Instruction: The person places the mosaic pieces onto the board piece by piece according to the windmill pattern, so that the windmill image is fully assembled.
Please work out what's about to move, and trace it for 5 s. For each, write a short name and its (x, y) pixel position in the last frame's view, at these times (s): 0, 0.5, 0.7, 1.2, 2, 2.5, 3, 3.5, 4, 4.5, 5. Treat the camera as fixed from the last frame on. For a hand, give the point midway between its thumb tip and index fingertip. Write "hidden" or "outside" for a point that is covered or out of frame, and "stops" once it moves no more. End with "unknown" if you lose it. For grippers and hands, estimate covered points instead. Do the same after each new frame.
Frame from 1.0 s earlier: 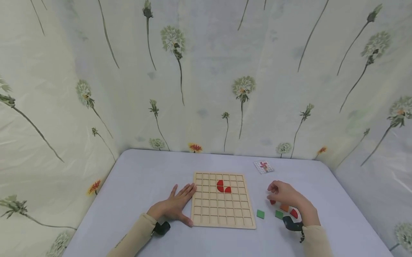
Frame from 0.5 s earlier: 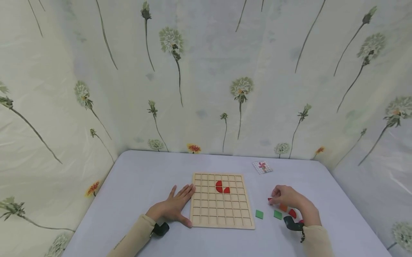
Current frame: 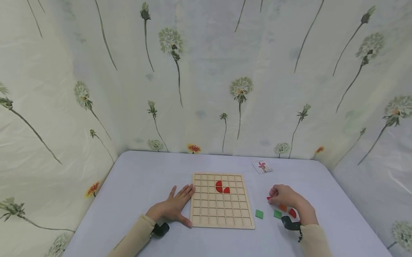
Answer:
red quarter-circle mosaic piece: (269, 198) (267, 197) (268, 197) (268, 196) (265, 190) (254, 188) (241, 186) (235, 188) stops
right hand: (275, 196) (273, 194) (273, 194) (273, 195) (269, 189) (258, 187) (246, 186) (240, 187) stops

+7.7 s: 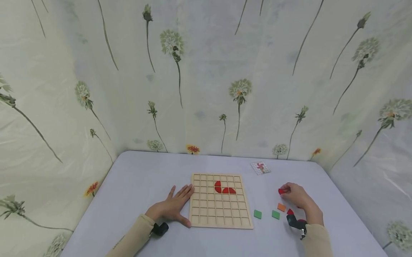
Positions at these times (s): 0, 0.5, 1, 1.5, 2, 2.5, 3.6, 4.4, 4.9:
red quarter-circle mosaic piece: (281, 191) (281, 191) (280, 190) (272, 187) (255, 185) (237, 189) (212, 195) stops
right hand: (286, 190) (285, 190) (284, 190) (277, 186) (260, 184) (243, 187) (219, 193) stops

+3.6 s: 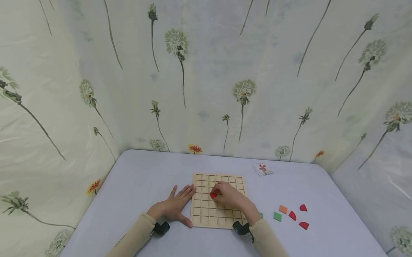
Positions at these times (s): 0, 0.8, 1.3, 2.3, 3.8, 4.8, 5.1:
right hand: (221, 193) (220, 193) (220, 193) (230, 190) (295, 209) stops

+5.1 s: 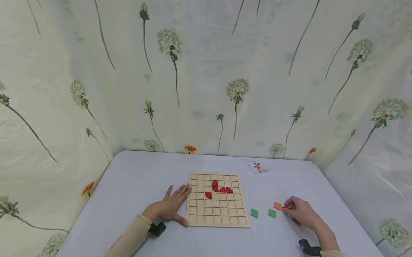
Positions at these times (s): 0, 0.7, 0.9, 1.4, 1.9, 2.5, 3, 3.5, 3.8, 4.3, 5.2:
red quarter-circle mosaic piece: (286, 208) (286, 207) (287, 207) (286, 211) (286, 210) (287, 208) (287, 208) (286, 206) (281, 203) (260, 196) (222, 193)
right hand: (289, 205) (289, 205) (290, 206) (291, 205) (293, 204) (290, 206) (291, 206) (290, 204) (284, 201) (264, 194) (227, 191)

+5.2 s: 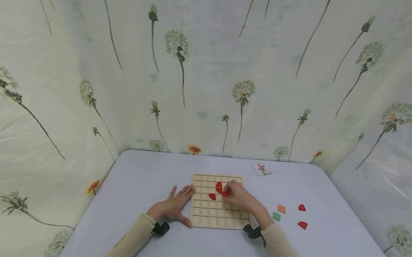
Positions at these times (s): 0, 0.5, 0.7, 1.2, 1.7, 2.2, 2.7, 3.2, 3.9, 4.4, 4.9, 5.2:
right hand: (231, 193) (227, 195) (227, 194) (225, 194) (226, 194) (240, 190) (266, 187) (293, 188) (306, 201) stops

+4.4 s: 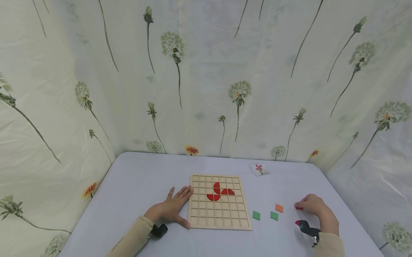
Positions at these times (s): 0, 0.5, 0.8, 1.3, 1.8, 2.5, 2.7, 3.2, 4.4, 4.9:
red quarter-circle mosaic piece: (299, 208) (297, 205) (297, 205) (294, 199) (295, 201) (295, 201) (294, 202) hidden (291, 196) (288, 191)
right hand: (303, 203) (301, 202) (302, 202) (298, 197) (302, 188) (302, 197) (302, 199) unknown

